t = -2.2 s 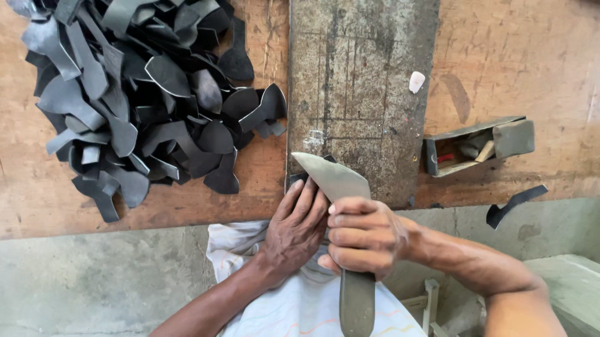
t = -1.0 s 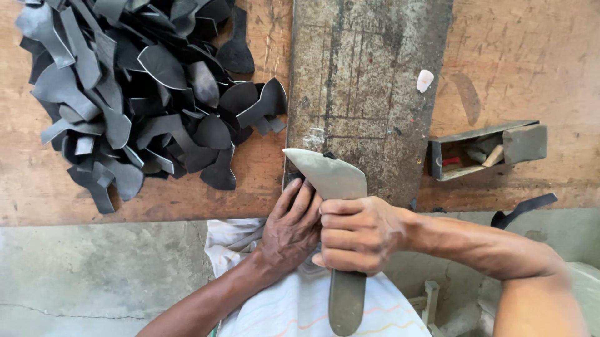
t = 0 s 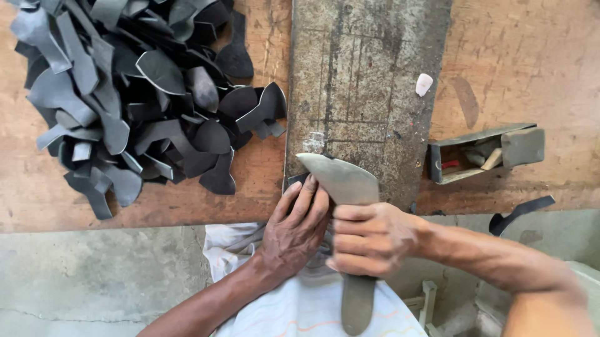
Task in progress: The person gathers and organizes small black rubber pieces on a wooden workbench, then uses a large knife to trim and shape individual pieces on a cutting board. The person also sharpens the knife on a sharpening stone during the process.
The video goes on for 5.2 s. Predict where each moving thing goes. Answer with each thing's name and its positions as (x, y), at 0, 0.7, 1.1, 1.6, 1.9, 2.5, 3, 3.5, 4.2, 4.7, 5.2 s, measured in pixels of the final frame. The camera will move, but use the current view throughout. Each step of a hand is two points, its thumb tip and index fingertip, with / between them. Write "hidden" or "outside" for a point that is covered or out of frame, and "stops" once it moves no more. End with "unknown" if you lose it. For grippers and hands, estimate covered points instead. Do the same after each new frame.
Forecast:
large broad-bladed knife: (356, 200) (375, 215) (370, 212) (373, 196) (375, 230) (353, 208) (353, 205) (346, 197) (393, 178) (406, 192) (363, 232)
small black rubber piece: (306, 177) (311, 174) (313, 177) (319, 175) (320, 174) (312, 185) (307, 183) (301, 181) (339, 175) (322, 174) (316, 165)
left hand: (319, 224)/(329, 195) (320, 219)/(334, 183) (324, 224)/(336, 191) (325, 222)/(338, 188) (325, 223)/(338, 190) (328, 233)/(340, 203) (323, 232)/(334, 202) (321, 230)/(331, 201) (336, 214)/(342, 174) (316, 221)/(321, 178) (319, 220)/(329, 184)
right hand: (332, 260)/(339, 253) (341, 283)/(358, 269) (340, 279)/(351, 266) (339, 261)/(356, 249) (341, 293)/(355, 282) (328, 276)/(339, 264) (331, 274)/(342, 263) (333, 267)/(337, 254) (355, 231)/(363, 212) (356, 231)/(374, 225) (309, 305)/(330, 275)

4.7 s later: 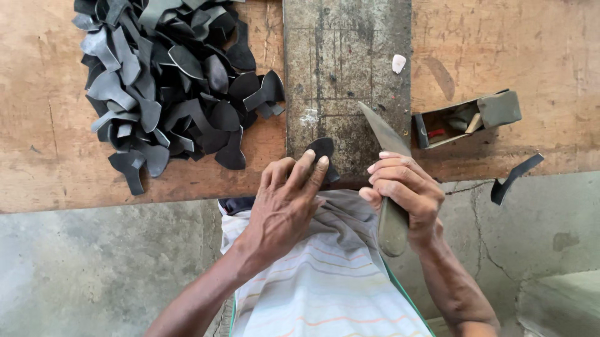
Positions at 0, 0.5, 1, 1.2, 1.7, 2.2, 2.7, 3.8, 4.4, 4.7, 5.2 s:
large broad-bladed knife: (396, 155) (362, 196) (361, 195) (363, 196) (362, 193) (339, 183) (335, 178) (349, 185) (354, 180) (349, 147) (371, 194)
small black rubber piece: (322, 155) (317, 151) (321, 158) (323, 159) (323, 162) (330, 159) hidden (328, 161) (322, 161) (318, 169) (319, 163)
left hand: (322, 202)/(322, 158) (325, 204)/(330, 167) (324, 205)/(334, 172) (324, 204)/(335, 173) (329, 207)/(338, 183) (334, 217)/(338, 192) (335, 213)/(337, 190) (331, 215)/(334, 195) (326, 216)/(328, 198) (327, 205)/(331, 183) (324, 201)/(335, 175)
right hand: (356, 197)/(372, 191) (319, 270)/(335, 239) (324, 247)/(342, 242) (331, 249)/(349, 246) (328, 245)/(346, 242) (315, 243)/(330, 234) (314, 240)/(331, 230) (331, 242)/(342, 236) (332, 241)/(341, 233) (323, 205)/(334, 196) (342, 259)/(359, 249)

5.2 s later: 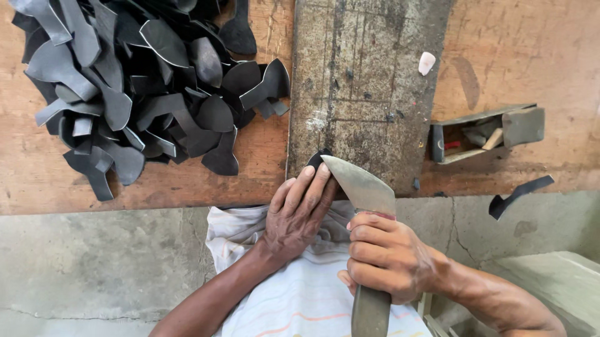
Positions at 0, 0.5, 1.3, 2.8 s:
large broad-bladed knife: (375, 209) (353, 199) (343, 189) (356, 166)
small black rubber piece: (318, 161) (318, 176) hidden (327, 166)
left hand: (320, 202)/(334, 177) (329, 214)/(336, 189) (329, 218)/(334, 195) (328, 211)/(337, 187)
right hand: (339, 276)/(358, 268) (321, 265)/(339, 257) (320, 261)/(331, 248) (322, 236)/(337, 225)

